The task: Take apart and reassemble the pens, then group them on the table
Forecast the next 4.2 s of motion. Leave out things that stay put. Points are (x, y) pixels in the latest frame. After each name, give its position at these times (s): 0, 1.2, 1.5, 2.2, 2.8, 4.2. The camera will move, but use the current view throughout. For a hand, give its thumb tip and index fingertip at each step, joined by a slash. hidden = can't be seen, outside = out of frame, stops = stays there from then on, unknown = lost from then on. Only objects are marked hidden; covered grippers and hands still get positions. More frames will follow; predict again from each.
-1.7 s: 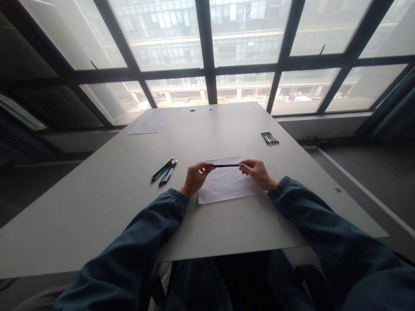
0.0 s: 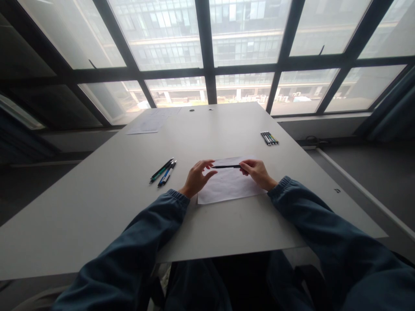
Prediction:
left hand: (217, 171)/(215, 163) (215, 169)/(214, 164) (217, 171)/(215, 168) (213, 168)/(210, 176) (208, 165)/(211, 171) (212, 167)/(211, 175)

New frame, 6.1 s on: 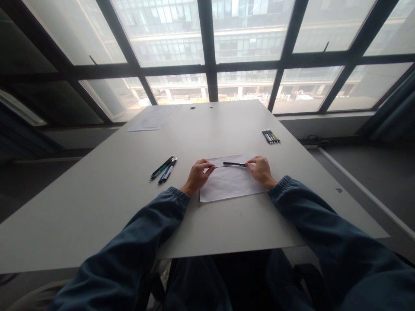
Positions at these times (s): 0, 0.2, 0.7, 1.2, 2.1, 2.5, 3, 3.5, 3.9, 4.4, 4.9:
thin pen refill: (222, 167) (224, 168) (226, 172) (232, 170) stops
left hand: (215, 166)/(216, 168) (217, 169)/(217, 170) (219, 171)/(220, 171) (216, 172)/(217, 172) (212, 171)/(214, 168) (204, 164)/(208, 155) (204, 168)/(208, 162) (208, 164)/(211, 156) (213, 170)/(215, 168) stops
right hand: (246, 163)/(246, 164) (246, 163)/(244, 162) (233, 173)/(232, 174) (239, 170)/(237, 172) (239, 171)/(238, 173) (252, 158)/(245, 154) (256, 164)/(251, 158) (251, 159)/(248, 155) (242, 165)/(241, 165) (239, 170)/(240, 171) (240, 169)/(240, 171)

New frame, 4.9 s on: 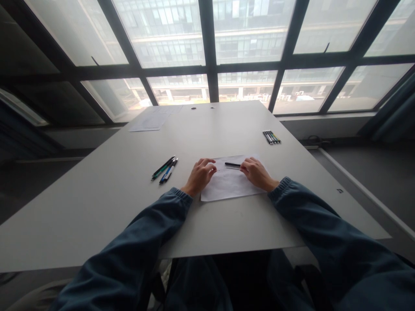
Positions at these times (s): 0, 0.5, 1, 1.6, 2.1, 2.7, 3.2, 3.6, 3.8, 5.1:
small pen spring: (217, 168) (218, 167) (218, 167) (220, 169) (223, 172) (224, 164) (224, 166) (222, 168) (222, 169) hidden

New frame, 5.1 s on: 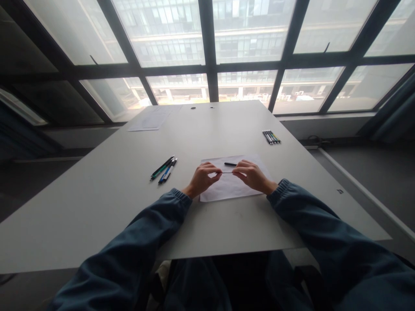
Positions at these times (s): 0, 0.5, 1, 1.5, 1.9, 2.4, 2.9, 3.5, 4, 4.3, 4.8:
black pen barrel: (231, 164) (236, 165) (241, 160) (242, 159) (238, 163) (232, 167) stops
thin pen refill: (227, 173) (221, 164) (214, 159) (215, 160) (219, 165) hidden hidden hidden hidden hidden hidden
small pen tip cone: (221, 173) (214, 166) (208, 160) (209, 161) (212, 166) (218, 168) stops
left hand: (222, 173)/(223, 174) (216, 166)/(217, 167) (209, 162)/(210, 163) (209, 162)/(210, 164) (212, 166)/(213, 168) (216, 169)/(217, 170) (217, 169)/(217, 171) (218, 169)/(219, 168) stops
right hand: (234, 172)/(232, 175) (243, 165)/(241, 165) (247, 161)/(246, 162) (248, 161)/(247, 162) (245, 163)/(244, 164) (241, 166)/(239, 168) (241, 166)/(239, 168) (240, 167)/(238, 169) stops

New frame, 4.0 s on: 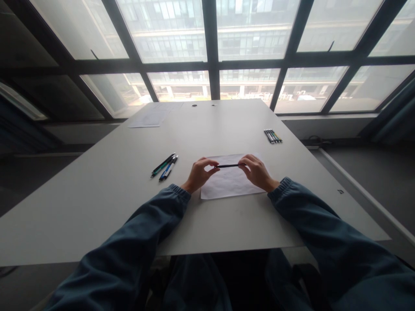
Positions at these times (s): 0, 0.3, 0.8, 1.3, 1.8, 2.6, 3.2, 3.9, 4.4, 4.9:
left hand: (220, 169)/(219, 164) (221, 169)/(219, 164) (220, 169)/(220, 165) (213, 161)/(214, 167) (217, 163)/(213, 175) (219, 166)/(217, 161) (218, 163)/(215, 174) (221, 168)/(219, 165) (216, 162)/(214, 175) (220, 167)/(218, 171)

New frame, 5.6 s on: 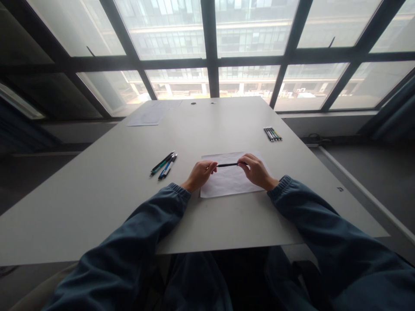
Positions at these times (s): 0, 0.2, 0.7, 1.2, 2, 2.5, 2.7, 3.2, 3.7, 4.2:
black pen barrel: (230, 164) (230, 164) (230, 165) (230, 162) (254, 162) (257, 163) (258, 164) (254, 152) (261, 157) (253, 161)
small pen tip cone: (217, 165) (217, 165) (217, 165) (217, 165) (244, 174) (248, 176) (249, 176) (240, 150) (245, 157) (241, 169)
left hand: (217, 162)/(215, 173) (219, 163)/(216, 172) (220, 166)/(218, 169) (220, 167)/(218, 167) (214, 163)/(218, 168) (214, 162)/(218, 167) (213, 161)/(216, 159) (220, 170)/(219, 160) (225, 184)/(226, 167) (226, 183)/(227, 167)
right hand: (240, 163)/(238, 166) (240, 163)/(238, 166) (240, 164)/(238, 166) (239, 160)/(239, 160) (269, 141)/(261, 156) (264, 144)/(258, 150) (258, 148)/(253, 147) (271, 140)/(257, 149) (244, 155)/(247, 158) (240, 163)/(245, 166)

